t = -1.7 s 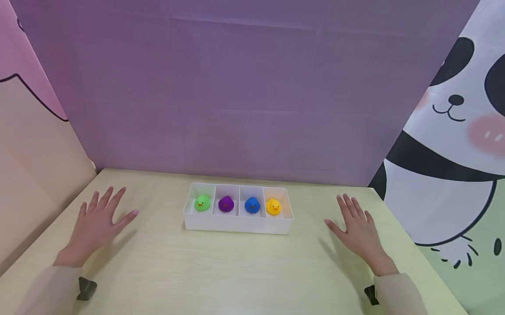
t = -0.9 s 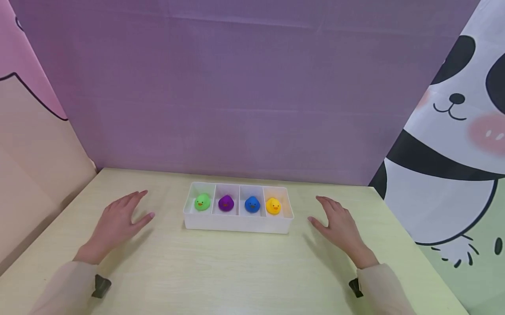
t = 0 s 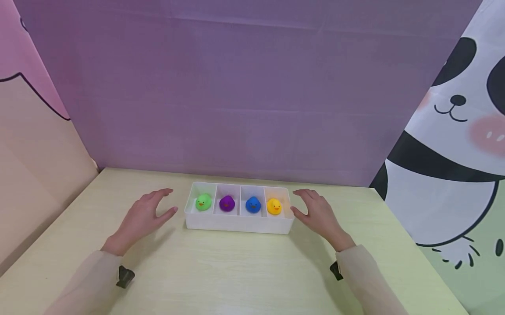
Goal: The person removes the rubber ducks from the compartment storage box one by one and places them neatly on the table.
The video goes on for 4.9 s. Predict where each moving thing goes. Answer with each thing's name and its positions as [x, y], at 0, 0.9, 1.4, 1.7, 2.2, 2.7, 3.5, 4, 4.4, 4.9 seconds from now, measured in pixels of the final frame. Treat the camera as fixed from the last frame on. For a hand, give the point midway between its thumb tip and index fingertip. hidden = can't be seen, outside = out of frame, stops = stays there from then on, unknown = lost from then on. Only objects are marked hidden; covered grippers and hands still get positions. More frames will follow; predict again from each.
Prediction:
yellow rubber duck: [274, 207] [274, 207] [274, 207] [274, 207] [273, 207] [273, 207] [276, 205] [277, 198] [280, 191] [293, 187]
left hand: [186, 198] [206, 196] [209, 199] stops
right hand: [301, 199] [287, 198] [285, 200] [285, 202] [284, 203] [283, 204] [285, 201] [286, 197] [290, 190] [303, 186]

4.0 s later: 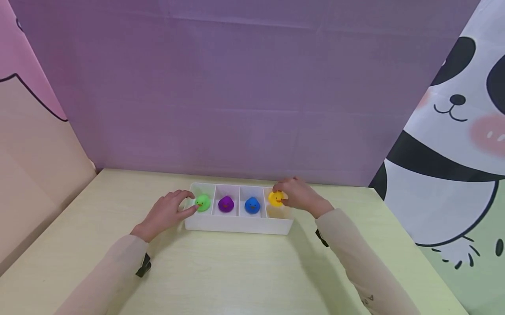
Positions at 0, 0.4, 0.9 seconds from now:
yellow rubber duck: [276, 199] [279, 192] [292, 187]
right hand: [285, 197] [290, 191] [302, 187]

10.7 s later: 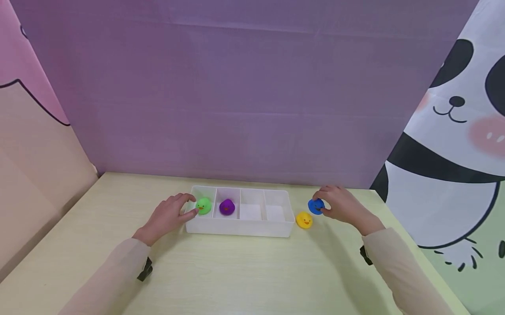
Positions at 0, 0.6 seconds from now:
blue rubber duck: [316, 207] [321, 217]
right hand: [324, 205] [330, 215]

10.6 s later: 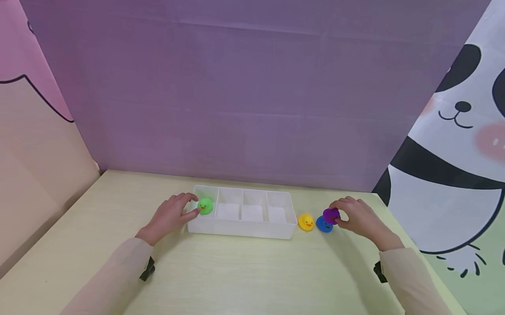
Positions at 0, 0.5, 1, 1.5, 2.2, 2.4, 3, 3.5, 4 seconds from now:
purple rubber duck: [331, 216] [345, 221] [345, 228] stops
right hand: [340, 215] [352, 220] [353, 226] [353, 225] [352, 224] [352, 224] [352, 216] [338, 215] [320, 211]

